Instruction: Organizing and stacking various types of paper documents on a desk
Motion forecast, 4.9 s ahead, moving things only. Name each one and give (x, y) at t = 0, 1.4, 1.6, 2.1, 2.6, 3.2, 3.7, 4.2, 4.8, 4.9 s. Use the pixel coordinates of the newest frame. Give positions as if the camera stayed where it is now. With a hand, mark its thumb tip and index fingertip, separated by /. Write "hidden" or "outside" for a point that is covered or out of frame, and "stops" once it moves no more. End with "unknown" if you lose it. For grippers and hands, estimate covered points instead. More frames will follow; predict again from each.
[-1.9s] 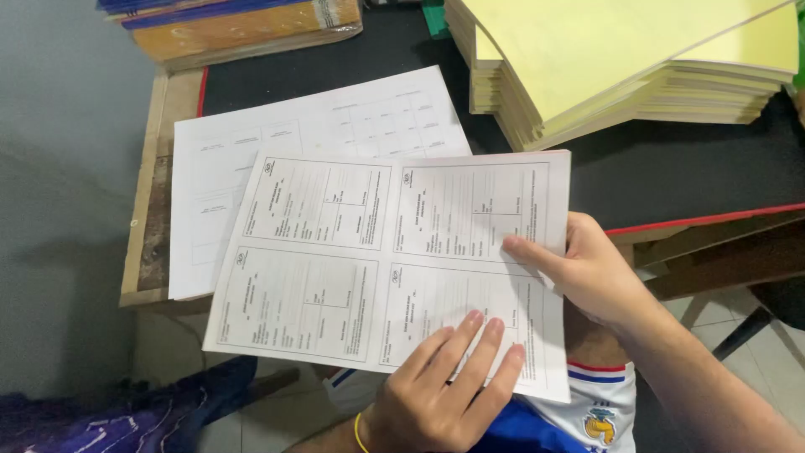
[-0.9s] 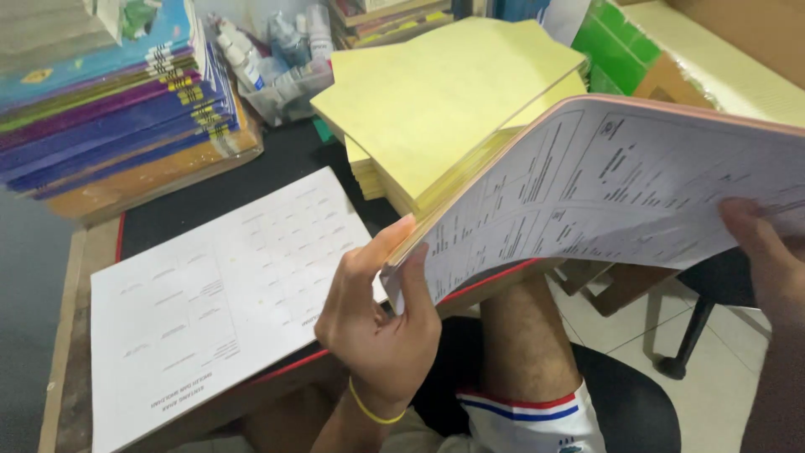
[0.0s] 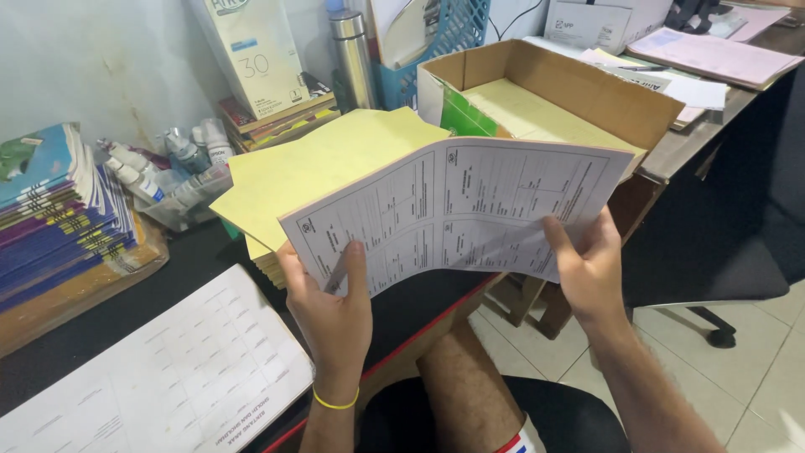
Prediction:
yellow-backed bundle of printed forms: (450, 208) (446, 395) (448, 393) (458, 399) (483, 406) (472, 323) (426, 230) (421, 222) (422, 225) (412, 237)
left hand: (354, 238)/(320, 237) outside (393, 445)/(393, 450) outside/(349, 431) outside/(364, 419) (363, 417)/(331, 396) (315, 311)/(302, 309) (322, 302)/(303, 293) (310, 304)/(306, 311) (299, 307)/(291, 304)
right hand: (540, 222)/(557, 200) (549, 364)/(525, 334) (551, 356)/(533, 322) (557, 368)/(539, 333) (584, 377)/(571, 340) (588, 328)/(592, 286) (520, 249)/(533, 220) (521, 236)/(531, 209) (523, 235)/(523, 209) (522, 234)/(518, 215)

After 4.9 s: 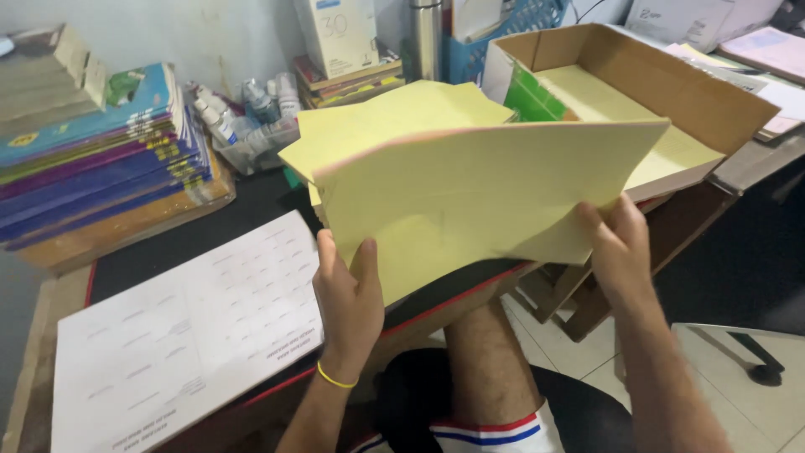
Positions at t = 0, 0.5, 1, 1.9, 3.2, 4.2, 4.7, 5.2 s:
yellow-backed bundle of printed forms: (475, 195) (411, 89) (400, 115) (406, 133) (401, 133) (401, 134) (394, 128) (398, 154)
left hand: (366, 241)/(357, 239) (293, 117)/(287, 105) (313, 127)/(308, 120) (327, 142)/(321, 142) (329, 139)/(300, 124) (327, 136)/(318, 129) (322, 188)/(317, 190) (311, 345)/(283, 324)
right hand: (584, 208)/(582, 191) (521, 35)/(523, 41) (482, 88)/(488, 89) (475, 102)/(498, 75) (499, 166)/(491, 112) (469, 152)/(471, 140) (457, 137)/(478, 144) (421, 172)/(425, 150)

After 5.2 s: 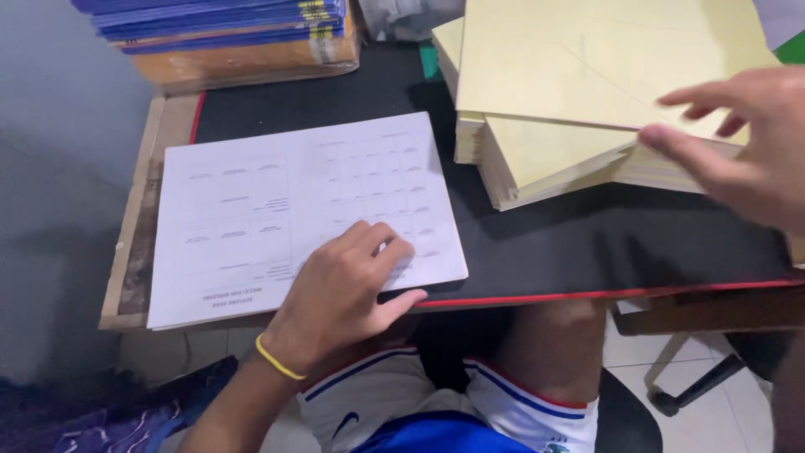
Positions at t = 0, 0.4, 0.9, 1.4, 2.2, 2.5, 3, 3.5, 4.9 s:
left hand: (420, 296)/(399, 264) (407, 271)/(395, 261) (360, 239)/(357, 260) (353, 236)/(338, 269) (358, 241)/(354, 259) (359, 238)/(355, 256) (362, 243)/(358, 260) (408, 276)/(385, 221) (366, 247)/(359, 201)
right hand: (644, 136)/(660, 101) (487, 265)/(461, 223) (455, 236)/(450, 212) (412, 238)/(431, 183) (423, 239)/(442, 209) (423, 231)/(428, 248) (441, 235)/(437, 204) (434, 252)/(436, 199) (437, 247)/(439, 200)

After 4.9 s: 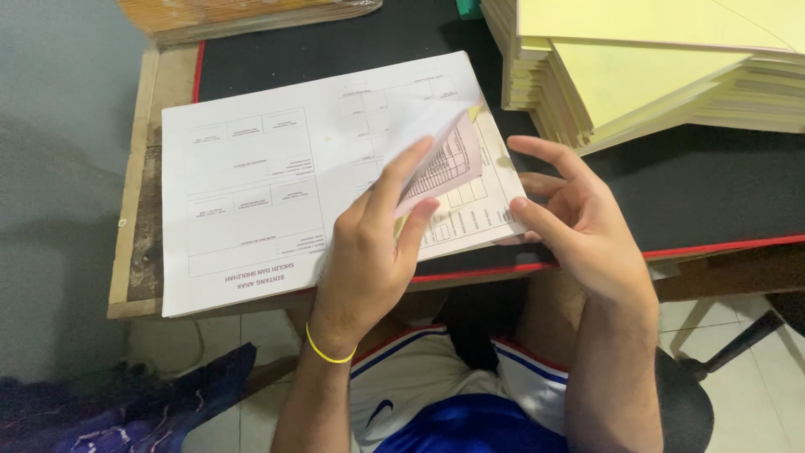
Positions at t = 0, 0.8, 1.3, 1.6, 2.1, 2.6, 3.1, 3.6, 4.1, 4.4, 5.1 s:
left hand: (431, 204)/(425, 145) (429, 217)/(436, 161) (430, 204)/(428, 153) (400, 198)/(428, 137) (463, 226)/(444, 166) (441, 207)/(428, 194) (446, 207)/(416, 217) (448, 208)/(420, 224) (449, 207)/(411, 229) (451, 207)/(417, 225) (446, 205)/(407, 225)
right hand: (514, 202)/(508, 146) (511, 204)/(518, 143) (510, 197)/(486, 175) (511, 207)/(505, 157) (497, 203)/(511, 151) (505, 195)/(492, 209) (497, 179)/(481, 197) (491, 176)/(479, 184) (480, 182)/(478, 186) stops

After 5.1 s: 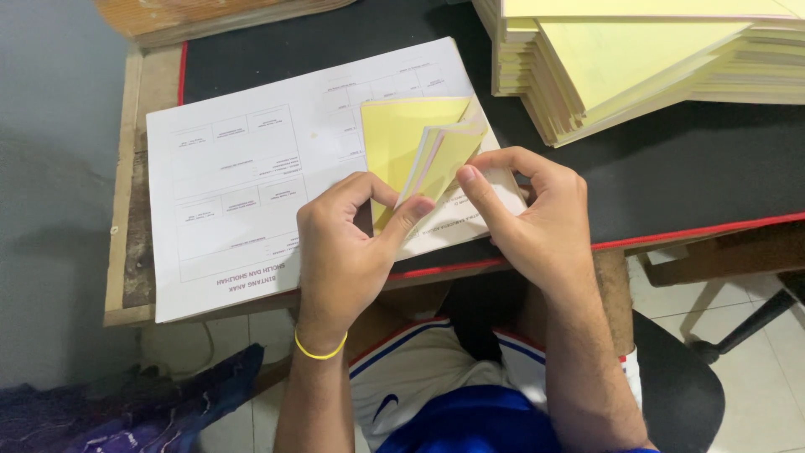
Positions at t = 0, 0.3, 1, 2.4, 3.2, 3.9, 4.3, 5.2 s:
left hand: (429, 198)/(390, 221) (431, 201)/(390, 222) (406, 203)/(449, 174) (417, 196)/(414, 195) (397, 199)/(398, 134) (413, 209)/(416, 154) (457, 212)/(436, 148) (447, 208)/(432, 150)
right hand: (462, 170)/(465, 177) (461, 170)/(466, 174) (490, 202)/(481, 145) (504, 184)/(489, 144) (501, 190)/(486, 152) (495, 184)/(488, 140) (484, 189)/(498, 145) (492, 180)/(509, 206)

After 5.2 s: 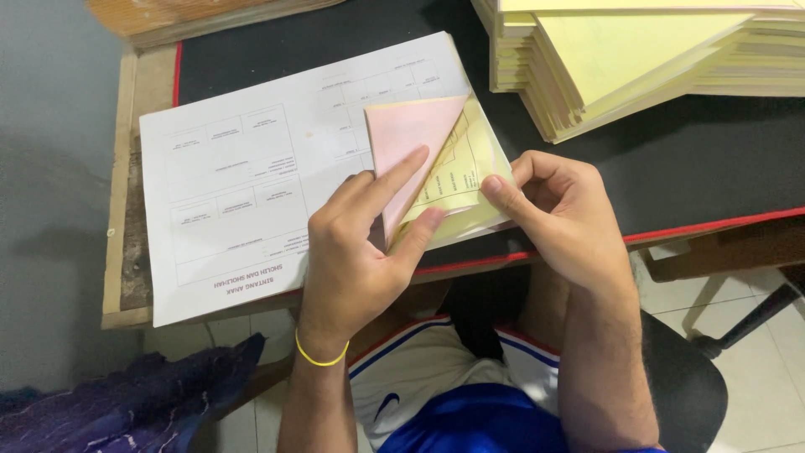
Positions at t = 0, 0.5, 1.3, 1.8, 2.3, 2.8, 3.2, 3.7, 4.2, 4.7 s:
left hand: (439, 210)/(422, 151) (428, 202)/(426, 154) (466, 239)/(421, 145) (426, 205)/(439, 165) (417, 190)/(413, 201) (401, 186)/(387, 185) (414, 187)/(389, 199) (412, 190)/(394, 191) (411, 191)/(437, 169) (458, 221)/(432, 170)
right hand: (485, 180)/(504, 207) (489, 180)/(501, 204) (504, 173)/(483, 199) (494, 197)/(495, 152) (492, 179)/(475, 170) (495, 189)/(477, 170) (482, 191)/(492, 166) (485, 184)/(490, 200) (490, 181)/(503, 214) (494, 183)/(477, 180)

